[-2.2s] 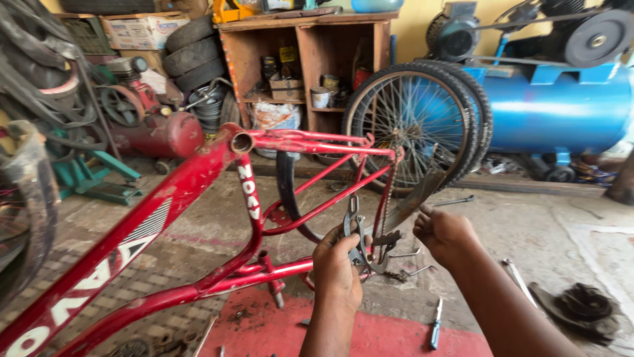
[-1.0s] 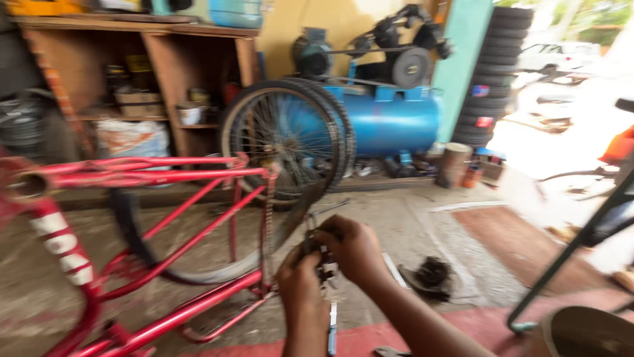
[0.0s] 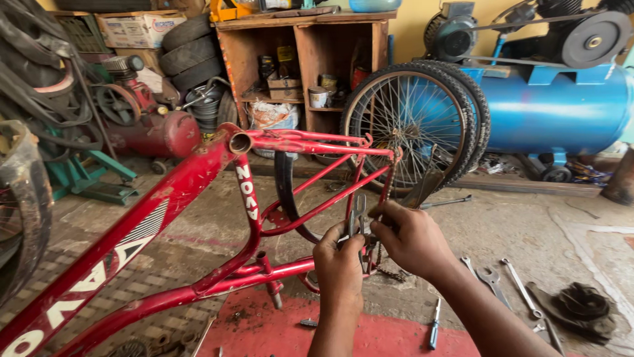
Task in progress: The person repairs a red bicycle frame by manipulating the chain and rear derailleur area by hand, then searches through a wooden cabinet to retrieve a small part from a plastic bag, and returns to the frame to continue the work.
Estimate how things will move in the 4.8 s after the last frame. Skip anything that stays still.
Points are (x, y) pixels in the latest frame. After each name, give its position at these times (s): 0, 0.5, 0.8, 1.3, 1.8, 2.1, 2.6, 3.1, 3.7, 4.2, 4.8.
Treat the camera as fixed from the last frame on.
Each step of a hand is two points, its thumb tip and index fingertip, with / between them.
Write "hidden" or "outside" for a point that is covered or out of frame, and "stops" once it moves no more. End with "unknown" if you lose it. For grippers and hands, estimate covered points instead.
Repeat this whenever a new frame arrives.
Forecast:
metal bicycle brake caliper: (358, 230) (343, 233) (365, 238) (348, 244) (330, 242) (286, 251) (142, 320) outside outside (255, 281) (388, 241)
left hand: (360, 236)/(362, 222) (322, 227)/(323, 212) (336, 225)/(311, 213) (356, 236)/(350, 226) (331, 230)/(324, 219) (290, 244)/(280, 232) (155, 314)/(133, 300) outside outside (270, 293)/(245, 262) (400, 251)/(379, 228)
right hand: (376, 225)/(375, 218) (373, 214)/(365, 210) (366, 216)/(371, 202) (376, 205)/(375, 200) (406, 336)/(407, 329) (326, 331)/(323, 318) (283, 341)/(286, 332) outside outside (309, 353)/(313, 343) outside

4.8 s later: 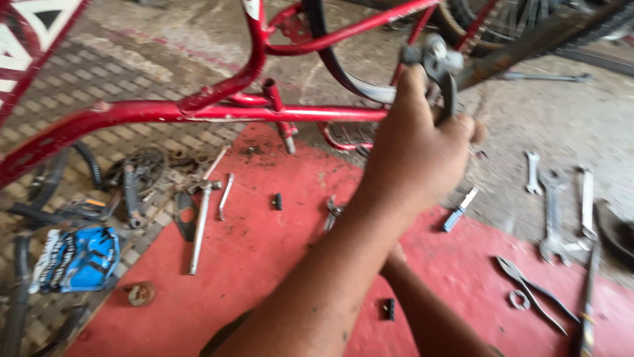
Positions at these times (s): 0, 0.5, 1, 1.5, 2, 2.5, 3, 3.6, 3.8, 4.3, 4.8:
metal bicycle brake caliper: (448, 91) (395, 92) (418, 75) (437, 77) (470, 64) (463, 90) (455, 126) (446, 126) (448, 102) (444, 109) (430, 154)
small silver open-ended spanner: hidden hidden (520, 11) (478, 47) (523, 28) (510, 85) (423, 312) hidden hidden hidden hidden
left hand: (462, 111)/(440, 63) (413, 117)/(395, 79) (440, 105)/(422, 55) (460, 113)/(422, 51) (483, 103)/(443, 53) (489, 112)/(451, 114) (470, 139)/(433, 136) (470, 140)/(452, 138) (464, 116)/(457, 120) (422, 66)/(428, 84) (428, 61)/(432, 38)
right hand: (352, 246)/(355, 236) (361, 238)/(366, 232) (526, 41)/(512, 67) (484, 71)/(476, 63) (535, 70)/outside (536, 74)/(534, 78) (473, 104)/(502, 104) (482, 102)/(492, 88) (480, 101)/(488, 63) (470, 100)/(485, 86) (506, 68)/(470, 59)

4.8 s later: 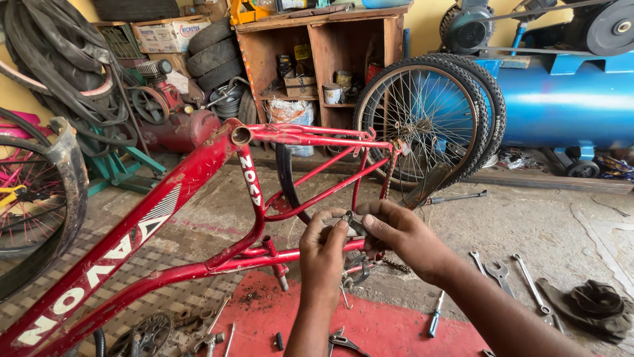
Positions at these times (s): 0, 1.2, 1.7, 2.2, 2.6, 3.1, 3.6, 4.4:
metal bicycle brake caliper: (355, 258) (362, 269) (358, 267) stops
left hand: (342, 223)/(342, 214) (342, 220)/(346, 218) (332, 215)/(337, 220) (336, 215)/(340, 221) (331, 215)/(336, 224) (329, 215)/(335, 226) (325, 216)/(331, 227) (331, 218)/(337, 222)
right hand: (366, 222)/(359, 218) (365, 210)/(355, 226) (360, 208)/(355, 230) (363, 231)/(362, 209) (353, 237)/(356, 223) (351, 240)/(352, 222) (352, 236)/(347, 221) (357, 233)/(355, 217)

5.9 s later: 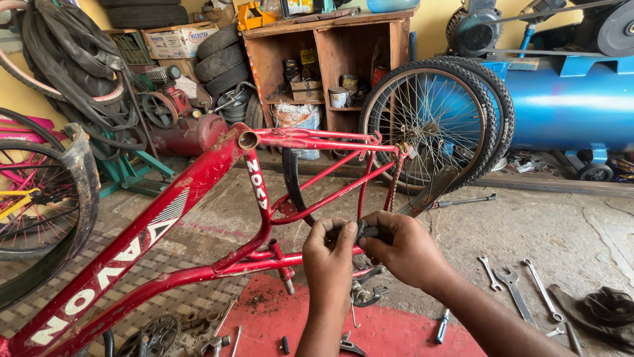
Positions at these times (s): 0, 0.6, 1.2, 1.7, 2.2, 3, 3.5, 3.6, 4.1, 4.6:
metal bicycle brake caliper: (363, 278) (358, 282) (374, 292) (367, 263) (372, 279) (369, 273) stops
left hand: (350, 224)/(348, 226) (348, 227)/(343, 227) (350, 235)/(354, 235) (340, 241)/(344, 227) (348, 233)/(356, 228) (353, 230)/(351, 221) (354, 228)/(359, 219) (354, 228)/(360, 219) stops
right hand: (363, 243)/(364, 238) (380, 228)/(379, 222) (367, 244)/(362, 233) (374, 250)/(367, 240) (371, 251)/(360, 240) (372, 235)/(364, 212) stops

